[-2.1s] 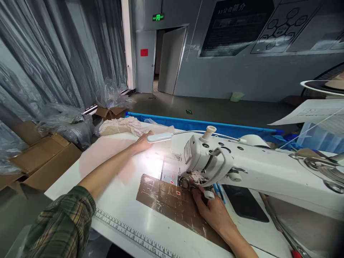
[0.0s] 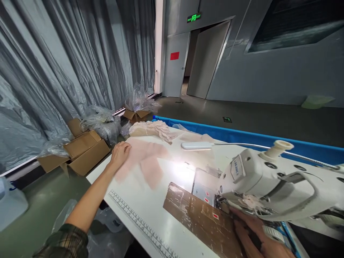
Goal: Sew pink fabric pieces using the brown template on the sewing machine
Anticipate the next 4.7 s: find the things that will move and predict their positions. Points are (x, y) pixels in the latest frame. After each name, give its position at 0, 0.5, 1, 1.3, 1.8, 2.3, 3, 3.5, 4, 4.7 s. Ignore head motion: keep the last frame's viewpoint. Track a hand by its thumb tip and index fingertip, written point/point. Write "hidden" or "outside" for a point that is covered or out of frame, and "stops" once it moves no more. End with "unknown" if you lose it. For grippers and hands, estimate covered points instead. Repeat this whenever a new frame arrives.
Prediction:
sheer pink fabric piece: (132, 156) (153, 194) outside (204, 244) (200, 233) (207, 246) (195, 223) (200, 226) (212, 236) (191, 214)
left hand: (130, 147)/(131, 148) (165, 187)/(168, 192) (215, 244)/(204, 234) (198, 199)/(186, 191) (193, 186)/(184, 186) (198, 203)/(184, 198) (193, 185)/(186, 186) (186, 195)/(180, 184) (193, 240)/(205, 218) (187, 186)/(190, 193)
right hand: (237, 221)/(228, 208) (235, 230)/(223, 225) outside (234, 246)/(227, 233) (238, 223)/(237, 236) unknown

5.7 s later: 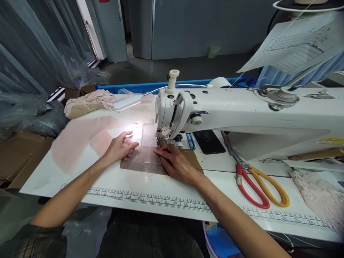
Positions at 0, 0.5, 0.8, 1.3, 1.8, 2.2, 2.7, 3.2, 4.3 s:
sheer pink fabric piece: (144, 156) (143, 157) (144, 159) (141, 160) (142, 160) (146, 160) (148, 153) (148, 151) (151, 148)
left hand: (139, 144)/(132, 133) (138, 150)/(132, 136) (140, 174)/(141, 169) (141, 189)/(141, 187) (144, 191)/(144, 191) (148, 169)/(150, 162) (155, 150)/(155, 143) (154, 152)/(157, 144) (154, 159)/(156, 152)
right hand: (162, 158)/(151, 151) (163, 159)/(153, 154) (162, 159)/(152, 153) (164, 158)/(154, 153) (167, 160)/(155, 155) (165, 164)/(153, 162) (164, 160)/(154, 156) (165, 161)/(154, 155) (164, 160)/(156, 151)

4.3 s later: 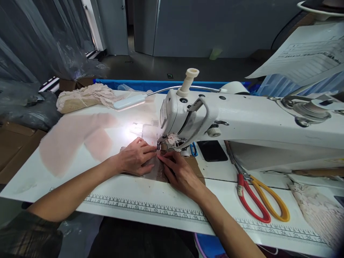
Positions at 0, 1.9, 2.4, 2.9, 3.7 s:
sheer pink fabric piece: (150, 152) (143, 131) (141, 131) (141, 136) (134, 157)
blue thread snips: (193, 149) (193, 149) hidden hidden (153, 161)
left hand: (153, 165)/(156, 156) (140, 139)/(144, 134) (139, 139)/(143, 134) (134, 143)/(135, 148) (133, 163)/(137, 163)

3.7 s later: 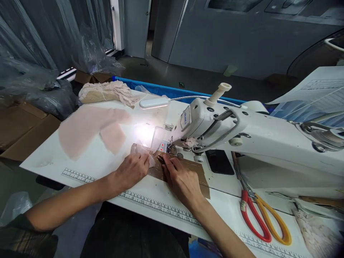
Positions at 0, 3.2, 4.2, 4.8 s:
sheer pink fabric piece: (144, 154) (155, 140) (160, 142) (161, 138)
blue thread snips: (163, 161) (215, 179) stops
left hand: (143, 160)/(146, 161) (157, 148)/(155, 149) (165, 148)/(163, 147) (163, 145)/(165, 146)
right hand: (166, 164)/(163, 155) (241, 172)/(243, 166) (173, 165)/(166, 155) (174, 165)/(167, 154)

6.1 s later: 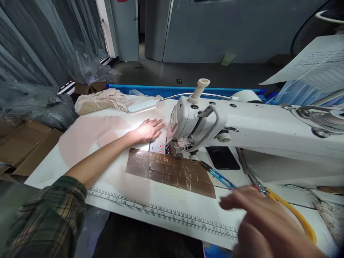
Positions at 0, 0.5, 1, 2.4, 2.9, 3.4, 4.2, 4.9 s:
sheer pink fabric piece: (135, 188) (136, 183) (135, 192) (157, 165) (156, 165) (157, 165) (152, 163) (148, 167)
left hand: (159, 133)/(161, 130) (146, 171)/(145, 164) (154, 180)/(155, 177) (159, 168)/(161, 158) (161, 171)/(162, 156) (159, 166)/(158, 160) (159, 165)/(159, 155) (142, 194)/(145, 196)

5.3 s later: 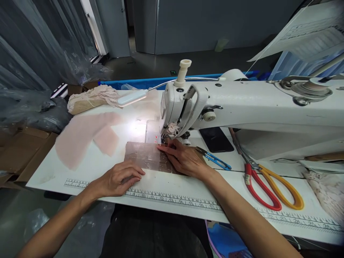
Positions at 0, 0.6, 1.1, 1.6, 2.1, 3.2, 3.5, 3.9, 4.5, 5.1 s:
sheer pink fabric piece: (145, 158) (146, 158) (146, 157) (152, 149) (152, 149) (154, 149) (155, 149) (154, 147) (154, 144) (157, 148)
left hand: (137, 178)/(141, 180) (139, 179)/(141, 180) (139, 181)/(142, 179) (158, 149)/(157, 143) (159, 149)/(160, 140) (159, 152)/(157, 153) (156, 157)/(158, 152) (159, 152)/(158, 145) (160, 145)/(156, 142) (156, 159)/(155, 161)
right hand: (167, 153)/(157, 146) (169, 155)/(158, 149) (169, 161)/(157, 158) (170, 159)/(159, 155) (169, 156)/(159, 152) (171, 157)/(160, 153) (170, 157)/(160, 151) (170, 157)/(161, 151) (169, 154)/(160, 146) (175, 149)/(166, 145)

